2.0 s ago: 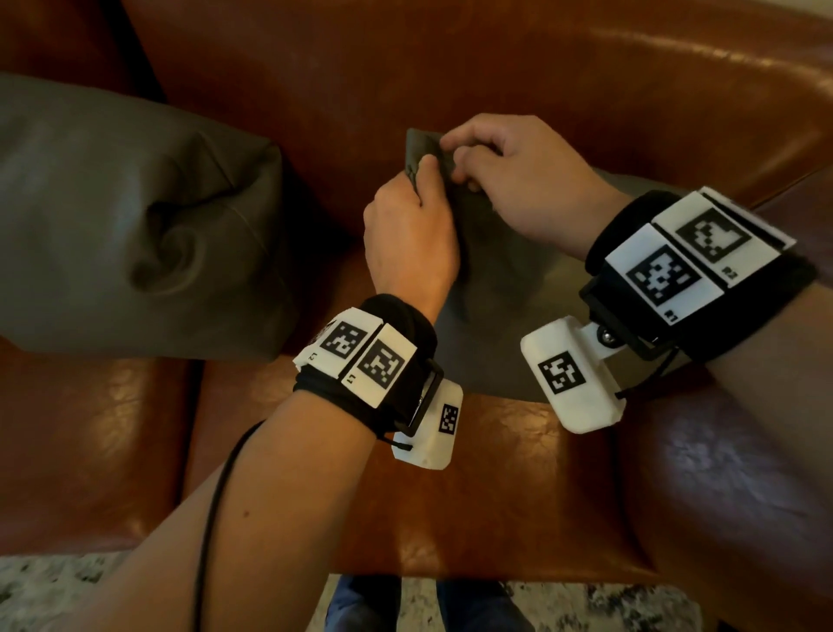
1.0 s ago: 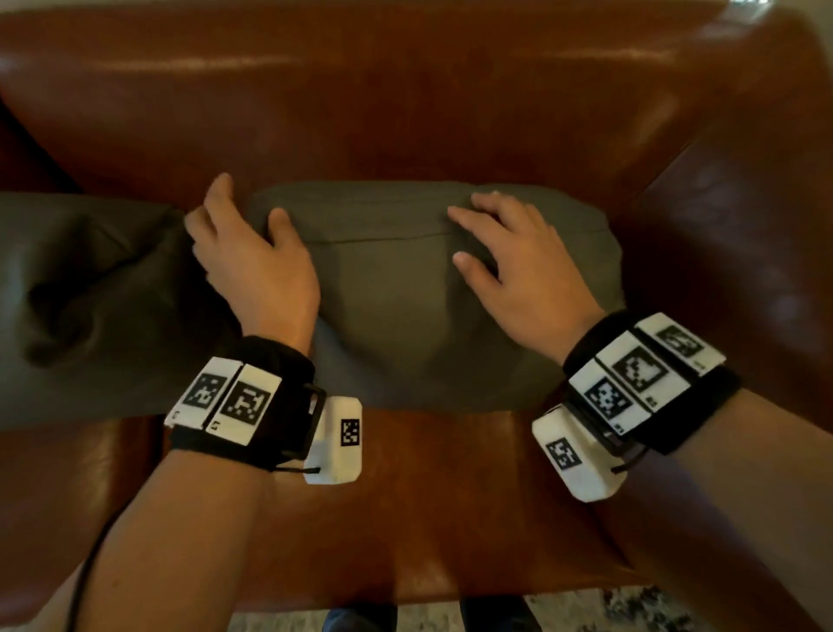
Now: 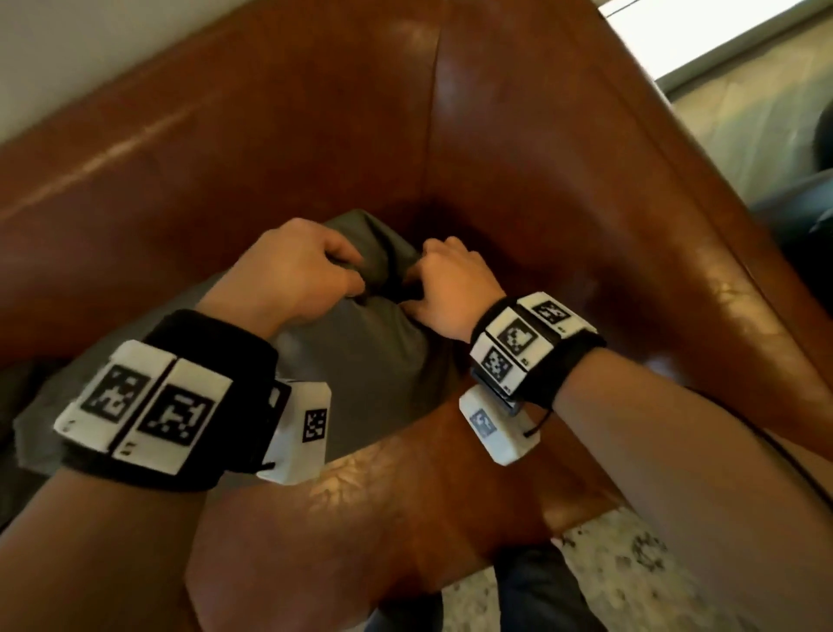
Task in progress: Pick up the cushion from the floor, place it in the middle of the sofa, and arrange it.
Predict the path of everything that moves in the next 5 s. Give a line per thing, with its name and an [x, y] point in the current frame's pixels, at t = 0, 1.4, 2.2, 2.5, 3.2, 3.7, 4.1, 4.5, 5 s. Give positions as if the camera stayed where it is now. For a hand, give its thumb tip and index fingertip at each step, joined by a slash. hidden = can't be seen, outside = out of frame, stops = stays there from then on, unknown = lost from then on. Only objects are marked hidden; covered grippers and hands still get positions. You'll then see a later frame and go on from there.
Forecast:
olive green cushion: [260, 358] [257, 367] [263, 381] [272, 382] [283, 377] [295, 361] [296, 357] [305, 348] [306, 342]
left hand: [362, 277]/[367, 262] [381, 231]/[397, 235] [362, 214]/[368, 220] [374, 214]/[379, 220] [403, 230]/[419, 217] [391, 176]/[401, 173] [382, 178]/[400, 176] [403, 197]/[402, 187] [400, 189]/[400, 197]
right hand: [393, 298]/[400, 291] [401, 297]/[405, 306] [412, 312]/[419, 320] [392, 236]/[417, 254] [427, 236]/[437, 248] [400, 257]/[426, 255] [424, 233]/[425, 252] [427, 227]/[406, 230] [430, 219]/[418, 226]

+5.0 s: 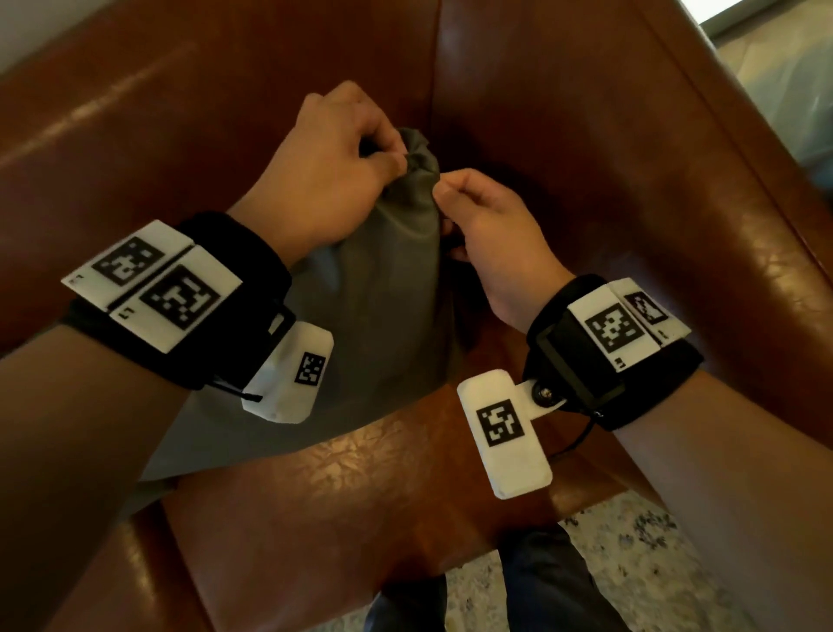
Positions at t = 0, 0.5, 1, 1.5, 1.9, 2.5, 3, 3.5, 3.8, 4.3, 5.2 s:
olive green cushion: [299, 326] [289, 322] [258, 319] [220, 337] [274, 314] [266, 325] [275, 315] [256, 322] [240, 334] [272, 312] [292, 300]
left hand: [402, 151]/[402, 160] [402, 136]/[412, 146] [398, 209]/[390, 153] [236, 262]/[210, 229] [198, 264]/[158, 240] [214, 264]/[183, 212] [123, 299]/[81, 282] [74, 329]/[46, 304] [65, 392]/[81, 364] [222, 384]/[236, 369] [254, 398]/[274, 412]
right hand: [436, 185]/[423, 194] [420, 180]/[401, 171] [430, 145]/[442, 190] [330, 177]/[314, 92] [284, 220]/[302, 172] [215, 246]/[225, 195] [329, 200]/[362, 134] [312, 174]/[360, 114] [119, 339]/[127, 277] [145, 334]/[155, 276] [159, 325]/[167, 270]

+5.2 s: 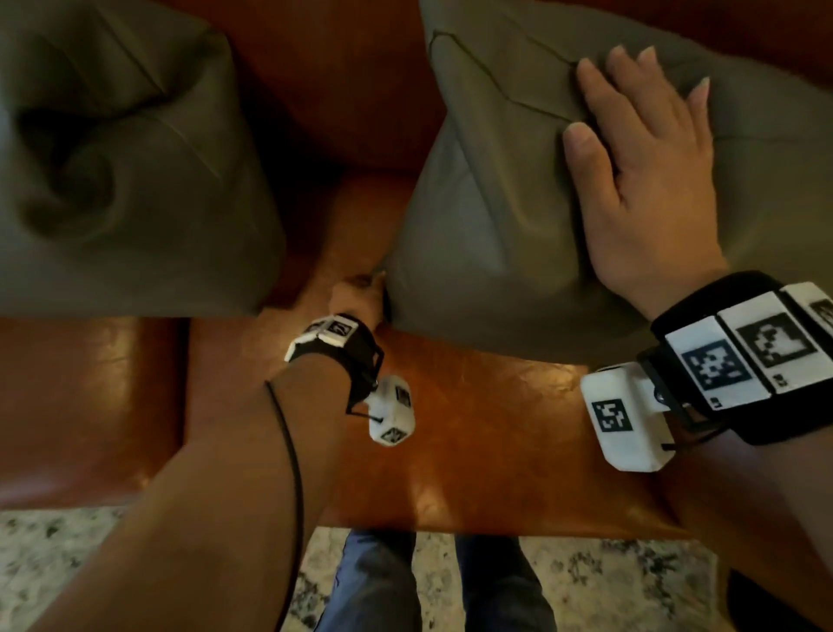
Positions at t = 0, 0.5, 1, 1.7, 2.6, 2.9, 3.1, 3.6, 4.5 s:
olive green cushion: [612, 195] [607, 191] [593, 195] [620, 200] [574, 170] [572, 172] [565, 174] [551, 172] [591, 193]
left hand: [387, 269]/[384, 294] [374, 271]/[375, 274] [369, 309]/[366, 308] outside [811, 179]/[800, 105] [790, 183]/[786, 109] [780, 180]/[775, 104] [784, 180]/[779, 103] [806, 222]/[809, 140]
right hand: [585, 122]/[595, 61] [597, 131]/[602, 69] [567, 141]/[577, 76] [776, 124]/[788, 56] [723, 284]/[664, 270] [658, 342]/[629, 340] [641, 325]/[615, 339] [636, 295]/[596, 314] [690, 323]/[683, 308]

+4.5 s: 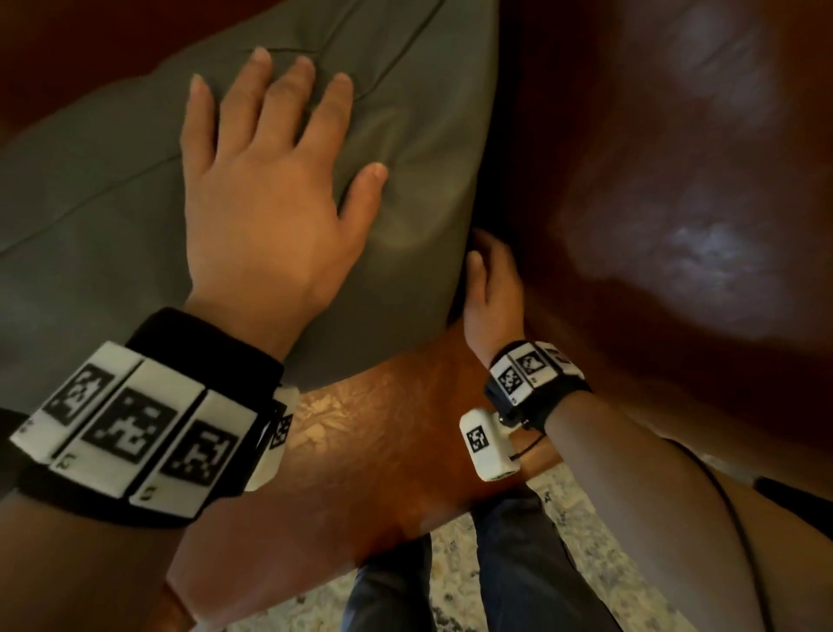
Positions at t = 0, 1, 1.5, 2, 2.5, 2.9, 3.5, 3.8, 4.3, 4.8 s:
olive green cushion: [273, 208] [253, 215] [247, 222] [240, 218] [235, 204] [215, 238] [247, 205] [259, 198] [272, 194] [286, 172]
left hand: [374, 161]/[331, 74] [310, 164]/[259, 83] [116, 257]/[35, 194] [212, 340]/[149, 281] [232, 363]/[184, 311] [270, 417]/[276, 442] [51, 407]/[68, 395] [335, 406]/[338, 408] [280, 447]/[281, 457] [310, 393]/[304, 363]
right hand: [471, 252]/[472, 233] [450, 261]/[456, 237] [308, 199]/[300, 103] [317, 301]/[290, 238] [333, 332]/[285, 279] [280, 396]/[273, 395] [441, 264]/[432, 295] [343, 396]/[350, 397] [406, 376]/[406, 375] [420, 337]/[414, 309]

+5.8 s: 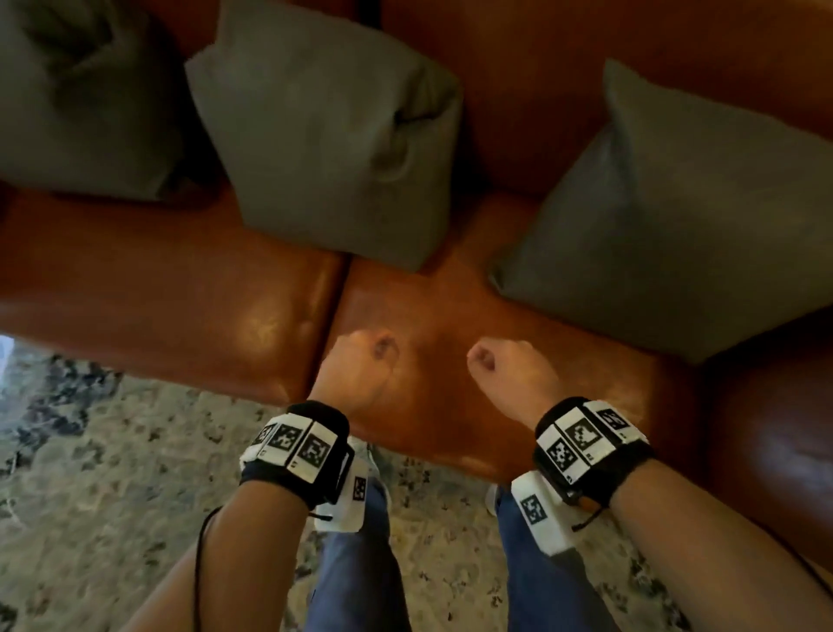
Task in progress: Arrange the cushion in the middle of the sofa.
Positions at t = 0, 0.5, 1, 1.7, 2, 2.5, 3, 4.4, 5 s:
olive green cushion: [332, 137] [332, 137] [351, 159] [341, 147] [333, 149] [328, 155] [313, 146] [283, 116] [261, 106]
left hand: [393, 347]/[405, 349] [239, 242]/[255, 249] [196, 111]/[209, 122] [180, 60]/[182, 63] [171, 70]/[179, 73] [211, 64]/[221, 70] [193, 20]/[195, 25] outside outside/[152, 16]
right hand: [470, 358]/[468, 367] [305, 211]/[311, 215] [212, 40]/[225, 3] [200, 19]/[209, 10] [183, 44]/[174, 38] [201, 49]/[195, 41] [199, 40]/[195, 37] outside outside/[171, 1]

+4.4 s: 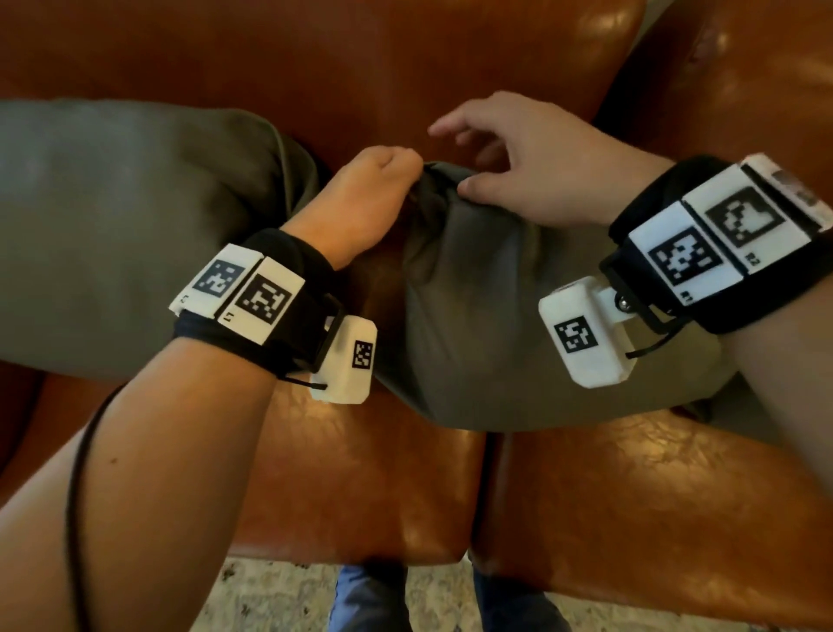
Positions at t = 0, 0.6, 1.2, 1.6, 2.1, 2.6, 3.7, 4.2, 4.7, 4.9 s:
olive green cushion: [560, 306] [551, 308] [543, 310] [544, 311] [566, 315] [610, 312] [621, 302] [605, 298] [671, 317] [665, 322]
left hand: [419, 159]/[429, 186] [424, 174]/[412, 204] [399, 202]/[421, 210] [428, 180]/[441, 200] [409, 187]/[409, 190] [659, 260]/[672, 248] [709, 324]/[706, 291] [691, 320]/[693, 290] [787, 309]/[736, 294] [754, 283]/[740, 303]
right hand: [451, 178]/[428, 134] [401, 156]/[442, 184] [428, 186]/[447, 197] [446, 191]/[417, 193] [415, 147]/[413, 153] [770, 280]/[773, 256] [703, 325]/[694, 306] [678, 331]/[665, 310] [761, 339]/[763, 344] [761, 345]/[766, 347]

